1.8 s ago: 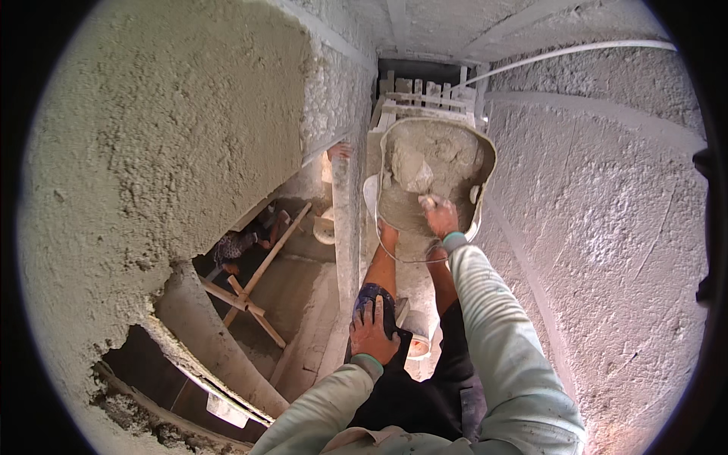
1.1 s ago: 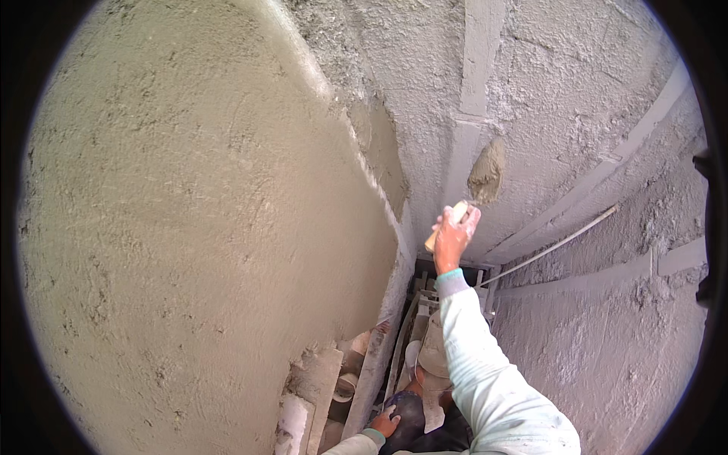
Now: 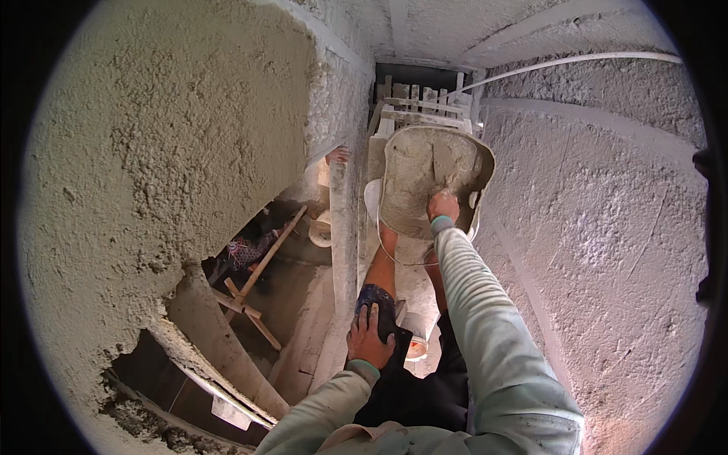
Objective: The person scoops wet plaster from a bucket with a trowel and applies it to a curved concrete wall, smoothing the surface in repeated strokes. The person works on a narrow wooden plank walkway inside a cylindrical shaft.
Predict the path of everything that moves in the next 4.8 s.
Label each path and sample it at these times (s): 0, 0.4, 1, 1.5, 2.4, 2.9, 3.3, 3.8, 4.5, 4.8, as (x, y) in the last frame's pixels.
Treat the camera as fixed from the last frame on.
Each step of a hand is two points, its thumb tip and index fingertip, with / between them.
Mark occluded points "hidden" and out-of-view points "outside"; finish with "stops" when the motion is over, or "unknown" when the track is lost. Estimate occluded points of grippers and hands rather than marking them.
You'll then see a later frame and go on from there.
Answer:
pointed metal trowel with wooden handle: (437, 184) (418, 184) (462, 166) hidden hidden hidden hidden hidden hidden hidden
left hand: (391, 336)/(372, 305) (392, 340)/(374, 308) (390, 325)/(368, 294) (342, 361)/(326, 336) unknown
right hand: (434, 197)/(438, 199) (413, 186)/(421, 186) (465, 218)/(460, 196) unknown

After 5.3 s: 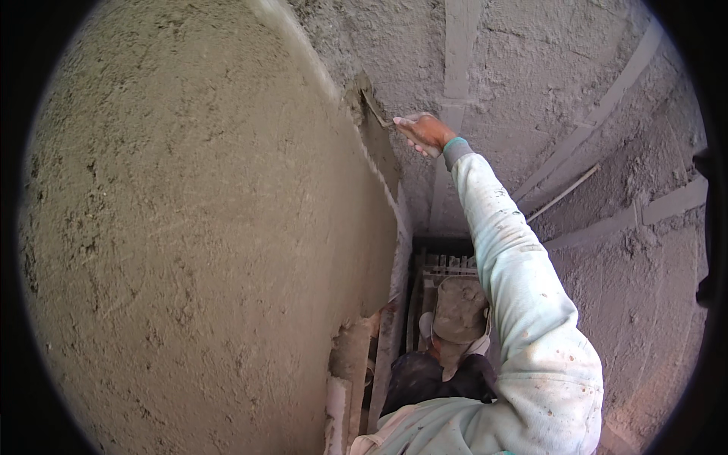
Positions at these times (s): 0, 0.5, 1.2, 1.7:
pointed metal trowel with wooden handle: (386, 123) (384, 122) (382, 129) (365, 132)
right hand: (395, 119)/(400, 132) (394, 119)/(398, 130) (391, 127)/(389, 141) (374, 135)/(377, 150)

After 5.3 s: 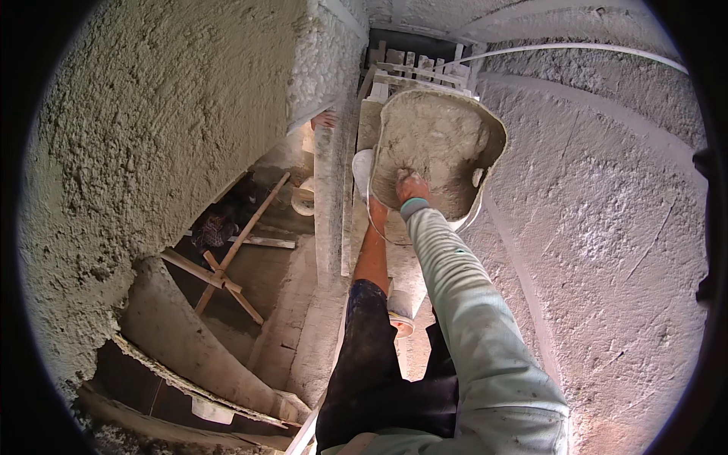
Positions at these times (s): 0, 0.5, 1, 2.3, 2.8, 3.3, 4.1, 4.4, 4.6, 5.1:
pointed metal trowel with wooden handle: (403, 171) (443, 194) hidden (437, 156) (413, 187) (474, 178) hidden hidden hidden hidden
right hand: (403, 174)/(409, 179) (436, 221)/(445, 210) unknown

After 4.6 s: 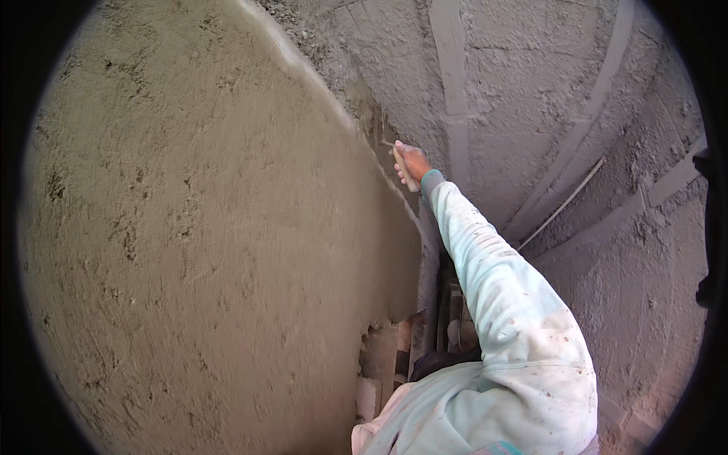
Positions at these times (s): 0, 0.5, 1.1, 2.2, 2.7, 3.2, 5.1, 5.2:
pointed metal trowel with wooden handle: (387, 143) (370, 139) (435, 230) (481, 288) (394, 189) (365, 152) (367, 101) (362, 104)
left hand: outside outside (277, 454)/outside outside outside outside unknown
right hand: (396, 142)/(391, 155) (376, 144)/(381, 146) (446, 240)/(447, 244) (487, 302)/(495, 295) (387, 206)/(390, 205) (363, 182)/(365, 178) (374, 98)/(376, 112) (369, 102)/(371, 115)

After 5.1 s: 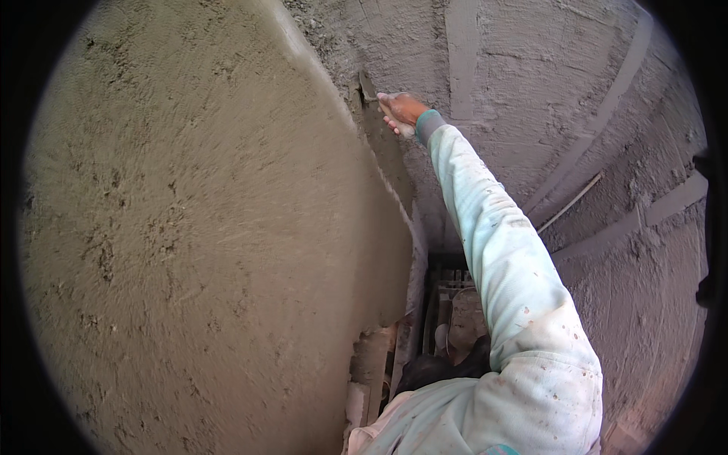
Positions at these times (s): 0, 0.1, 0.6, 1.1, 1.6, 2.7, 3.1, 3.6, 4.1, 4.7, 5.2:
pointed metal trowel with wooden handle: (371, 99) (366, 102) (409, 269) (483, 339) (487, 340) (481, 341) (482, 332) (475, 327) (471, 339) (479, 333) (472, 342)
right hand: (379, 96)/(379, 111) (373, 100)/(374, 114) (430, 284)/(431, 276) (488, 355)/(496, 350) (487, 351)/(491, 350) (478, 351)/(480, 351) (481, 340)/(485, 338) (469, 338)/(476, 335) (470, 341)/(476, 343) (475, 335)/(480, 341) (474, 347)/(476, 352)

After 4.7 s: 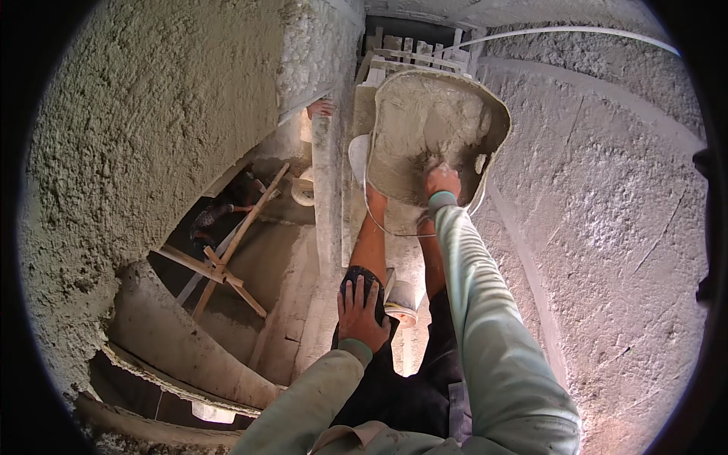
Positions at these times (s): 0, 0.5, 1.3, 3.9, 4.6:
pointed metal trowel with wooden handle: (435, 159) (420, 180) hidden (560, 177) hidden
right hand: (427, 164)/(435, 174) (423, 194)/(425, 198) outside (513, 295)/(506, 237) unknown

